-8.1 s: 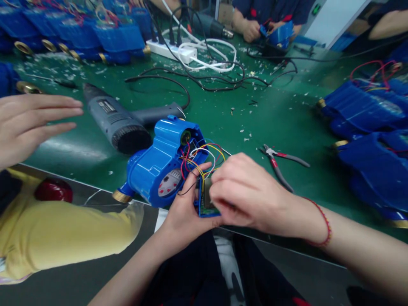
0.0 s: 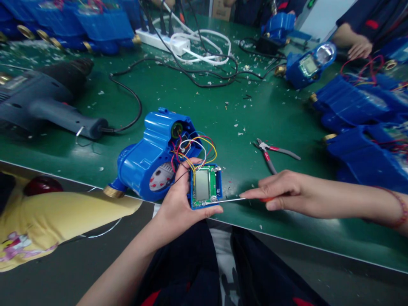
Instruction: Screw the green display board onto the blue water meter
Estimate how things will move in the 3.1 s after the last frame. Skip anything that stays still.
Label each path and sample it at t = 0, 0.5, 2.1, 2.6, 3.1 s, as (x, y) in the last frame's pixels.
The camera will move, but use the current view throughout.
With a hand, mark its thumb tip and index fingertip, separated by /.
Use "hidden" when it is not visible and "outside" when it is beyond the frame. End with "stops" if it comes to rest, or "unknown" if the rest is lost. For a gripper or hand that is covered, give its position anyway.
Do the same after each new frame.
orange-handled screwdriver: (256, 199) (255, 200) (270, 178) (270, 178) hidden
left hand: (221, 204)/(199, 161) (223, 204)/(198, 161) (214, 199)/(201, 162) unknown
right hand: (262, 204)/(238, 199) (264, 205)/(238, 198) (213, 207)/(212, 208) unknown

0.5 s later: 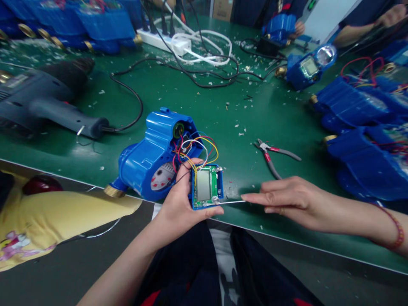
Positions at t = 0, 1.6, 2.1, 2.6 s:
orange-handled screwdriver: (256, 201) (272, 178) (272, 178) hidden
left hand: (224, 205)/(200, 161) (215, 200)/(203, 162) unknown
right hand: (265, 205)/(240, 199) (215, 207)/(213, 208) unknown

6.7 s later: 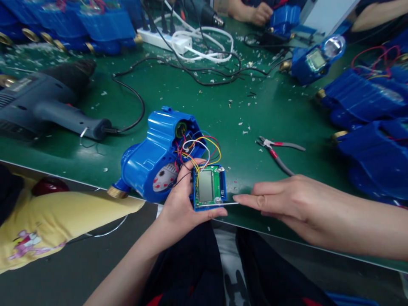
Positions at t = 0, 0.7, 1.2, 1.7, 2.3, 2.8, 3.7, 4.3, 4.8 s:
green display board in blue holder: (208, 186) (209, 187) (206, 187) (202, 187) (204, 179) (204, 186) (205, 186) (205, 178) (207, 177)
orange-handled screwdriver: (249, 202) (245, 198) (266, 164) (268, 173) stops
left hand: (228, 211)/(205, 164) (228, 211)/(207, 169) (227, 212)/(204, 168) (228, 210)/(204, 167) (219, 202)/(201, 164) (224, 207)/(204, 167) (223, 207)/(206, 169) (207, 192)/(205, 166) (201, 185)/(206, 171)
right hand: (267, 207)/(236, 213) (278, 204)/(243, 208) (271, 171)/(259, 163) (211, 200)/(213, 201) (211, 206)/(209, 210) (217, 206)/(215, 213) (218, 204)/(218, 209) (198, 215)/(206, 213) (194, 215)/(204, 215)

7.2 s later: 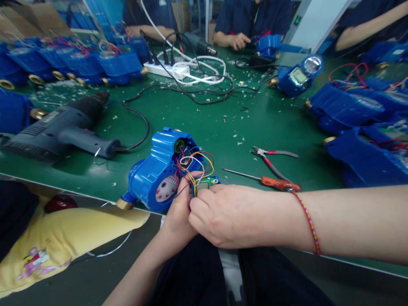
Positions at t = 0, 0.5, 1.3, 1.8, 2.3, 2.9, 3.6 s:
green display board in blue holder: (204, 186) (205, 186) (204, 195) (205, 195) (204, 194) stops
orange-handled screwdriver: (263, 180) (263, 180) (263, 180) (263, 180) (263, 180) (264, 179) (280, 220)
left hand: (198, 188)/(199, 179) (213, 208)/(203, 176) (223, 218)/(202, 179) (224, 219)/(209, 186) (223, 219)/(204, 176) (222, 217)/(202, 177) (227, 212)/(198, 175)
right hand: (194, 226)/(201, 218) (202, 214)/(208, 218) (244, 173)/(237, 176) (236, 189)/(230, 192) (227, 206)/(220, 210) (258, 184)/(259, 176) (290, 234)/(269, 220)

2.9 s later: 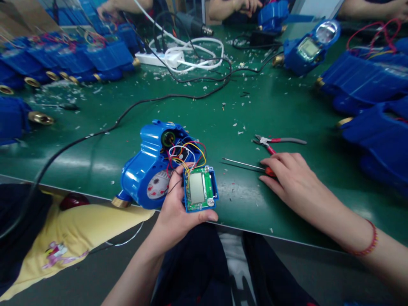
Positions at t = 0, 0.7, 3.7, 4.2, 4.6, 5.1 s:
green display board in blue holder: (200, 189) (199, 187) (201, 189) (201, 189) (199, 190) (192, 171)
orange-handled screwdriver: (266, 170) (282, 216) hidden hidden hidden (245, 156)
blue water meter with open housing: (152, 167) (152, 167) (152, 167) (152, 167) (152, 167) (146, 160)
left hand: (218, 213)/(198, 171) (224, 207)/(193, 169) (221, 207)/(195, 166) (221, 206)/(195, 167) (218, 208)/(190, 168) (210, 184)/(178, 159)
right hand: (260, 175)/(262, 167) (294, 231)/(271, 215) unknown

